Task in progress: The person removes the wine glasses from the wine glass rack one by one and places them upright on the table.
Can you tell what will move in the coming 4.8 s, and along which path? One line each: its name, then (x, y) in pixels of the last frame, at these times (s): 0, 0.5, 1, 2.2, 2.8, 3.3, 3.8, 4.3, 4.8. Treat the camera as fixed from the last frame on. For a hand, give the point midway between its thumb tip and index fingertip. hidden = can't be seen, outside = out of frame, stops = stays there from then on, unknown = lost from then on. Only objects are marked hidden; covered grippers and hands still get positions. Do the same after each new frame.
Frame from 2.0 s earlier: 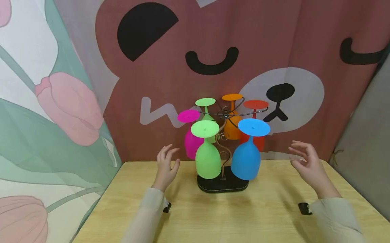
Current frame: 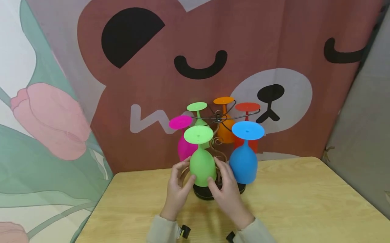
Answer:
light green plastic wine glass: (202, 161) (198, 160) (199, 159) (202, 157) (206, 157) (207, 158) (205, 161) (198, 169) (197, 173)
left hand: (195, 169) (189, 168) (190, 166) (193, 164) (198, 166) (198, 167) (194, 171) (188, 177) (187, 177)
right hand: (213, 167) (209, 171) (210, 171) (213, 168) (215, 168) (216, 169) (213, 172) (207, 178) (206, 182)

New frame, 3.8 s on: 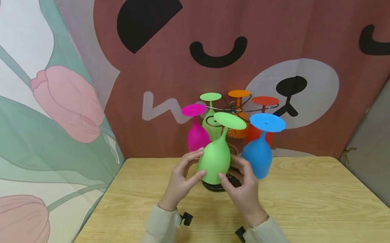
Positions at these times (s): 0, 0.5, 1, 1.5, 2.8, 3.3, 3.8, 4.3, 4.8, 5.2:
light green plastic wine glass: (218, 154) (210, 162) (208, 166) (209, 165) (215, 172) (211, 171) (207, 172) (207, 177) (218, 182) (220, 184)
left hand: (205, 163) (199, 169) (198, 168) (199, 169) (205, 167) (204, 164) (201, 164) (202, 171) (213, 177) (215, 178)
right hand: (225, 166) (219, 171) (218, 175) (218, 174) (224, 173) (223, 171) (222, 169) (217, 174) (226, 176) (226, 180)

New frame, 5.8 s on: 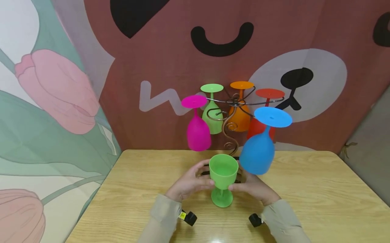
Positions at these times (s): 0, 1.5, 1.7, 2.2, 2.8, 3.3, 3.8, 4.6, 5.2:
left hand: (216, 171) (213, 166) (213, 165) (212, 165) (210, 159) (221, 155) (246, 154) (254, 155) (252, 157)
right hand: (229, 174) (229, 173) (229, 173) (230, 173) (266, 157) (277, 150) stops

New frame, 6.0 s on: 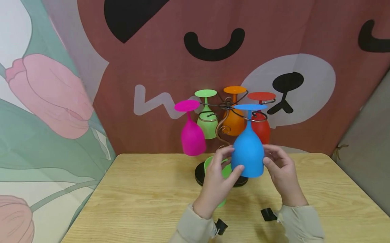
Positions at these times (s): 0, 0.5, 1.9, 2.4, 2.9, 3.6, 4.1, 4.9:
blue plastic wine glass: (248, 148) (250, 147) (262, 154) (261, 153) (263, 157) (262, 165) (263, 168) (256, 169)
left hand: (241, 157) (243, 158) (250, 163) (248, 163) (250, 165) (251, 162) (252, 162) (247, 162)
right hand: (265, 151) (267, 152) (277, 155) (277, 153) (279, 151) (275, 152) unknown

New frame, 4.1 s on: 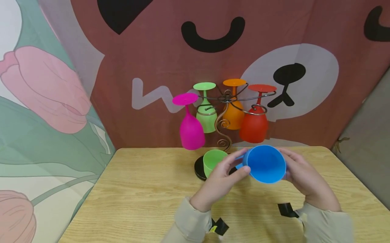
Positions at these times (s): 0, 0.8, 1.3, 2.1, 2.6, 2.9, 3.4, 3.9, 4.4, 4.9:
blue plastic wine glass: (262, 163) (254, 163) (253, 167) (251, 171) (251, 172) (250, 174) (248, 174) (248, 173) (246, 172) (236, 170)
left hand: (251, 157) (246, 157) (246, 157) (244, 159) (246, 163) (246, 164) (245, 164) (244, 163) (246, 164) (233, 154)

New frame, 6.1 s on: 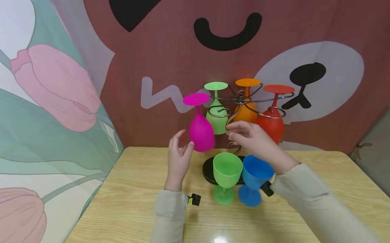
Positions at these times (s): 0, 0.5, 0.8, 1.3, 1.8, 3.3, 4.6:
magenta plastic wine glass: (201, 128) (200, 128) (200, 129) (201, 128) (200, 127) (204, 131) (191, 145)
left hand: (191, 136) (194, 136) (193, 136) (195, 136) (193, 134) (191, 140) (178, 156)
right hand: (229, 132) (213, 130) (211, 131) (211, 131) (211, 130) (215, 136) (206, 151)

